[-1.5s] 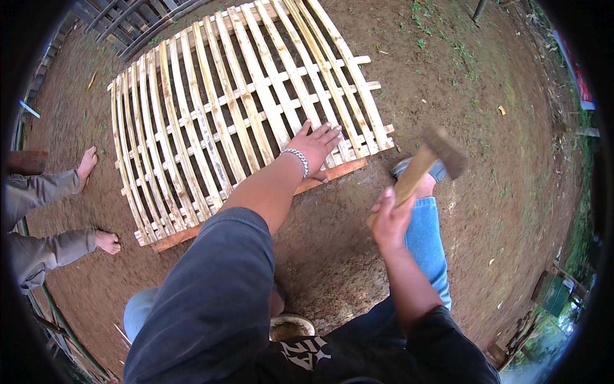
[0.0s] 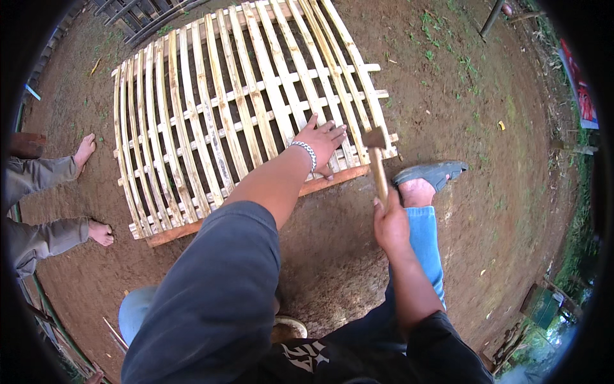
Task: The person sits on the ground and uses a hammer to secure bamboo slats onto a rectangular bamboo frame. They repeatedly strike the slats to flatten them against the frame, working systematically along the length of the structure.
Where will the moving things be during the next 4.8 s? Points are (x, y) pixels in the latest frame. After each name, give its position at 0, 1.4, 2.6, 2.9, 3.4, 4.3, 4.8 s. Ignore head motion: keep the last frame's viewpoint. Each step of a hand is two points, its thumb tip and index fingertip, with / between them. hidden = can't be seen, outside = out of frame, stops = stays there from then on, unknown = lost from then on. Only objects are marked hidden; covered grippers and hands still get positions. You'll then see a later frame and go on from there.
wooden-handled hammer: (378, 167) (370, 171) (366, 232) (394, 221) (394, 221) (394, 221) (387, 210)
bamboo slat panel: (235, 115) (235, 115) (254, 105) (259, 103) (255, 99) (257, 101) (264, 103)
right hand: (378, 201)/(387, 187) (368, 205)/(379, 196) (336, 230)/(355, 228) (327, 196)/(352, 184) (356, 166)/(367, 161) (372, 180)/(382, 176) (356, 225)/(369, 222)

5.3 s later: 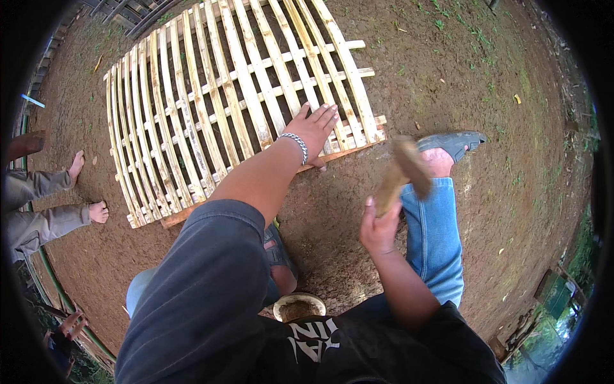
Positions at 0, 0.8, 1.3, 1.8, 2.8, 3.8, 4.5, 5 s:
wooden-handled hammer: (395, 180) (411, 163) (368, 162) (410, 158) (357, 165) (374, 141) (385, 147) (387, 150)
right hand: (367, 202)/(381, 190) (371, 188)/(383, 180) (363, 194)/(373, 188) (370, 185)/(379, 183) (365, 193)/(375, 177) (368, 176)/(373, 173) (378, 187)/(387, 175) (381, 187)/(390, 172)

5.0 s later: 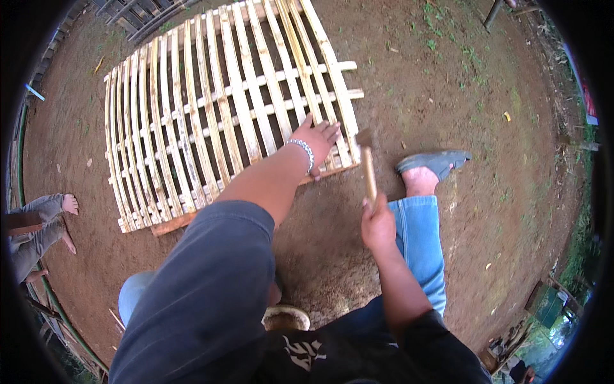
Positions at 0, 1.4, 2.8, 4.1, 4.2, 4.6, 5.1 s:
wooden-handled hammer: (368, 169) (359, 188) (354, 182) (415, 171) (398, 179) (368, 188) (393, 175)
left hand: (313, 177)/(337, 131) (314, 178)/(338, 134) (316, 179)/(339, 132) (328, 173)/(353, 135) (328, 174)/(353, 135) unknown
right hand: (365, 204)/(375, 189) (361, 215)/(369, 206) (360, 206)/(368, 193) (386, 193)/(391, 189) (377, 201)/(382, 198) (369, 205)/(378, 202) (374, 202)/(383, 202)

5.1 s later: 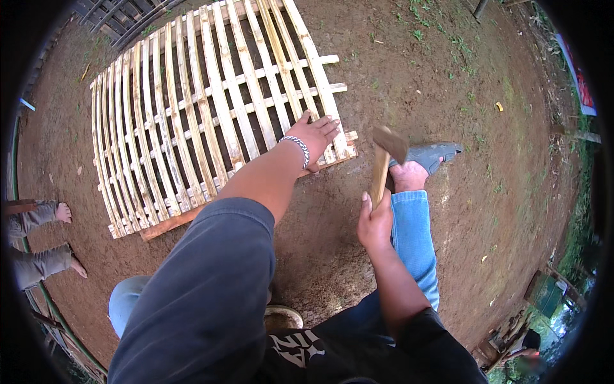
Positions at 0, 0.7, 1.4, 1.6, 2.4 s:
wooden-handled hammer: (381, 170) (364, 164) (370, 166) (384, 135) (368, 156)
right hand: (362, 198)/(371, 197) (365, 192)/(375, 181) (378, 187)/(388, 171) (377, 175)/(387, 160) (375, 186)/(386, 174)

